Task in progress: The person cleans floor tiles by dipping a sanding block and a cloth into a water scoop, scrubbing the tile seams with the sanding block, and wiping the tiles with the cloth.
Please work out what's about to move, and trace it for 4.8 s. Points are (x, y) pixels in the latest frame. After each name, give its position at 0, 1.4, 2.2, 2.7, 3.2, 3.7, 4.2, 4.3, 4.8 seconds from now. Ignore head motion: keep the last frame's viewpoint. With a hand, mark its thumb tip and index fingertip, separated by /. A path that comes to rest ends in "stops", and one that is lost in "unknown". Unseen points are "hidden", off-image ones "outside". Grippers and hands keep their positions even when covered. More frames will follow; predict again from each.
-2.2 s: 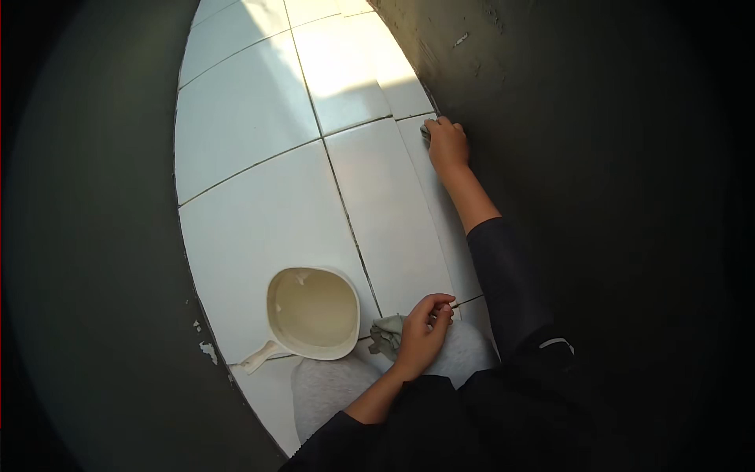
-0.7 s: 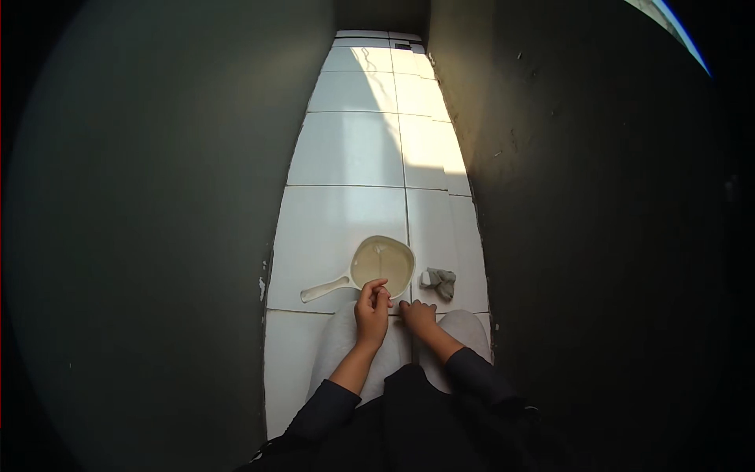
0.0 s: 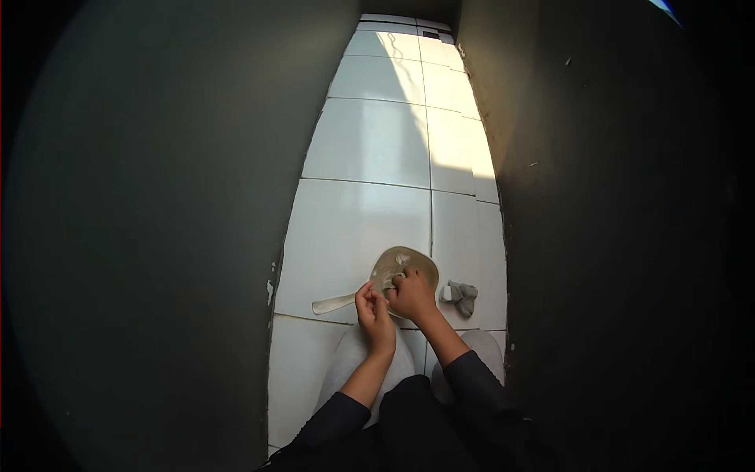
gray-green wiping cloth: (395, 283) (396, 283) (398, 290) (426, 284) (497, 292) (517, 298) (519, 290) (521, 290) (508, 310)
left hand: (379, 293)/(370, 281) (385, 291)/(380, 280) (384, 290)/(379, 279) (401, 292)/(395, 278) (496, 294)/(487, 291) (504, 283)/(493, 282) (491, 290)/(489, 283) (494, 290)/(494, 284) (514, 316)/(509, 309)
right hand: (396, 290)/(393, 284) (387, 286)/(396, 279) (384, 277)/(394, 295) (428, 265)/(421, 275) (500, 309)/(505, 284) (545, 296)/(545, 294) (551, 298)/(552, 286) (551, 303)/(550, 289) (508, 330)/(513, 316)

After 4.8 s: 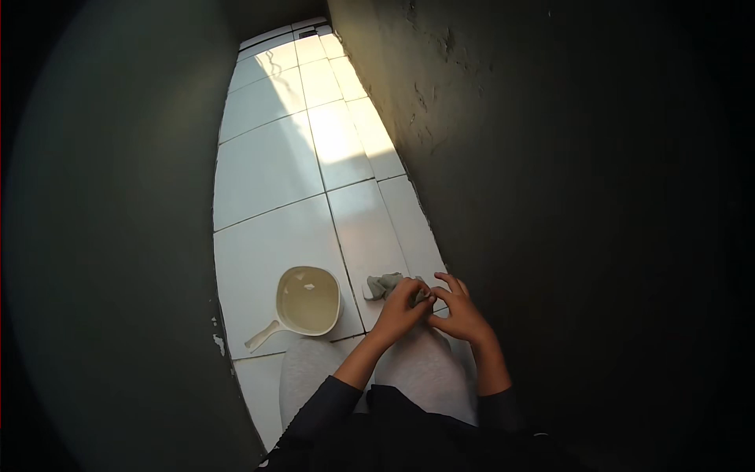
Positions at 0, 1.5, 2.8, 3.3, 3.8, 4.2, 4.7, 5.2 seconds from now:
gray-green wiping cloth: (422, 294) (393, 201) (424, 273) (438, 296) (451, 325) (341, 278) (297, 295) (312, 301)
left hand: (430, 299)/(423, 293) (400, 299)/(398, 285) (393, 302)/(394, 286) (382, 312)/(384, 295) (319, 325)/(314, 309) (270, 320)/(264, 310) (271, 313)/(264, 305) (269, 313)/(262, 304)
right hand: (432, 315)/(434, 298) (385, 192)/(385, 175) (416, 270)/(420, 247) (428, 306)/(433, 283) (450, 330)/(447, 317) (363, 290)/(350, 262) (305, 318)/(297, 308) (315, 312)/(308, 300)

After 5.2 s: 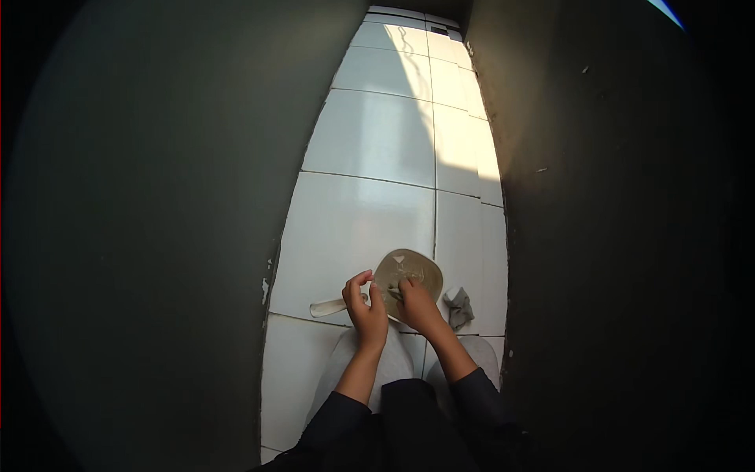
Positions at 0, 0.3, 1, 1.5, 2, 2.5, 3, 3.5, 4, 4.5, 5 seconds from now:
gray-green wiping cloth: (403, 288) (415, 280) (441, 283) (450, 280) (419, 280) (421, 279) (417, 281) (450, 260) (458, 261) (461, 267) (456, 272)
left hand: (374, 286)/(370, 274) (373, 285)/(370, 273) (403, 276)/(406, 266) (410, 274)/(414, 267) (388, 280)/(392, 269) (384, 284)/(386, 272) (359, 296)/(363, 279) (363, 298)/(364, 286) (420, 273)/(417, 270) (422, 271)/(421, 270) (387, 287)/(386, 284)
right hand: (402, 299)/(400, 285) (408, 275)/(410, 262) (436, 278)/(444, 266) (447, 269)/(453, 263) (418, 272)/(421, 254) (406, 264)/(403, 277) (413, 264)/(410, 289) (451, 264)/(455, 237) (458, 263)/(460, 240) (468, 270)/(464, 244) (466, 272)/(459, 250)

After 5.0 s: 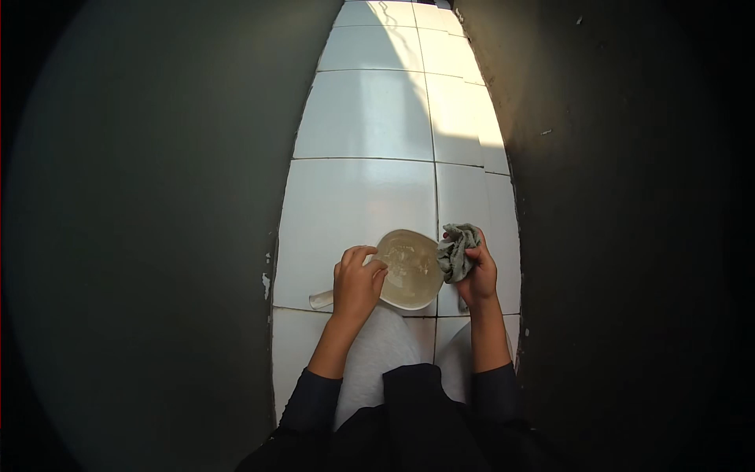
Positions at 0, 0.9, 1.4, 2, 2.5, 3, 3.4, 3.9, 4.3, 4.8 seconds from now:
gray-green wiping cloth: (458, 251) (406, 265) (401, 265) (394, 270) (398, 254) (397, 266) (398, 267) (401, 264) (403, 269) (405, 268)
left hand: (385, 273)/(383, 269) (358, 286)/(359, 284) (361, 287)/(362, 282) (360, 287)/(363, 280) (358, 286)/(359, 275) (358, 286)/(359, 274) (357, 286)/(358, 274) (352, 285)/(352, 272) (337, 276)/(334, 281) (338, 270)/(339, 291)
right hand: (469, 251)/(459, 227) (403, 284)/(403, 266) (406, 269)/(401, 257) (400, 280)/(394, 269) (392, 266)/(396, 248) (386, 272)/(391, 265) (395, 275)/(384, 262) (375, 264)/(388, 264) (386, 252)/(396, 278) (401, 247)/(399, 279)

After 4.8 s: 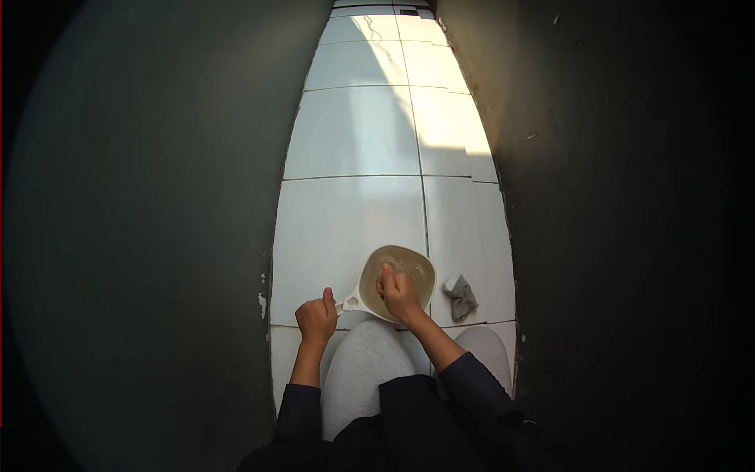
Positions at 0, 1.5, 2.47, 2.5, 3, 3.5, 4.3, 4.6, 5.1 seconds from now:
cream plastic water scoop: (396, 284) (465, 221) stops
gray-green wiping cloth: (393, 283) (499, 260) (460, 267) (461, 267) (466, 256) stops
left hand: (328, 288)/(331, 308) (422, 245)/(413, 234) (424, 247)/(427, 259) (423, 245)/(424, 254) (450, 265)/(438, 252) (449, 268)/(451, 254) (453, 269)/(451, 268) (450, 266)/(446, 264) (451, 269)/(446, 255)
right hand: (387, 263)/(387, 294) (519, 241)/(507, 241) (466, 272)/(467, 237) (467, 271)/(468, 236) (473, 274)/(476, 237) (466, 266)/(464, 250) (469, 264)/(466, 246) (466, 264)/(463, 246) (461, 263)/(460, 246)

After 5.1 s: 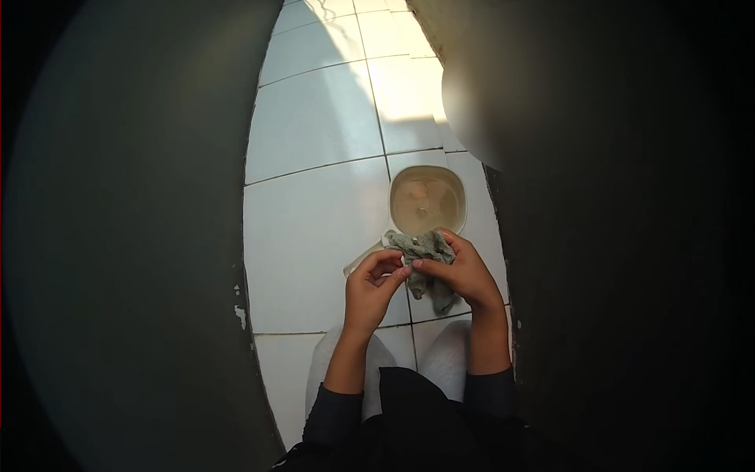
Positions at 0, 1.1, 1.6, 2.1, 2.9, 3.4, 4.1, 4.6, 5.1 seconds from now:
gray-green wiping cloth: (422, 256) (413, 251) (419, 248) (443, 237) (465, 232) (467, 229) (484, 233) (507, 237) (474, 257)
left hand: (407, 270)/(401, 254) (399, 264)/(396, 256) (373, 254)/(371, 250) (374, 256)/(372, 250) (383, 250)/(383, 239) (387, 245)/(382, 238) (437, 283)/(450, 267) (432, 289)/(446, 269) (426, 298)/(429, 276)
right hand: (416, 264)/(415, 241) (409, 254)/(410, 236) (424, 236)/(424, 221) (450, 226)/(450, 212) (475, 219)/(476, 211) (476, 218)/(479, 210) (488, 216)/(495, 209) (522, 215)/(518, 210) (463, 260)/(469, 242)

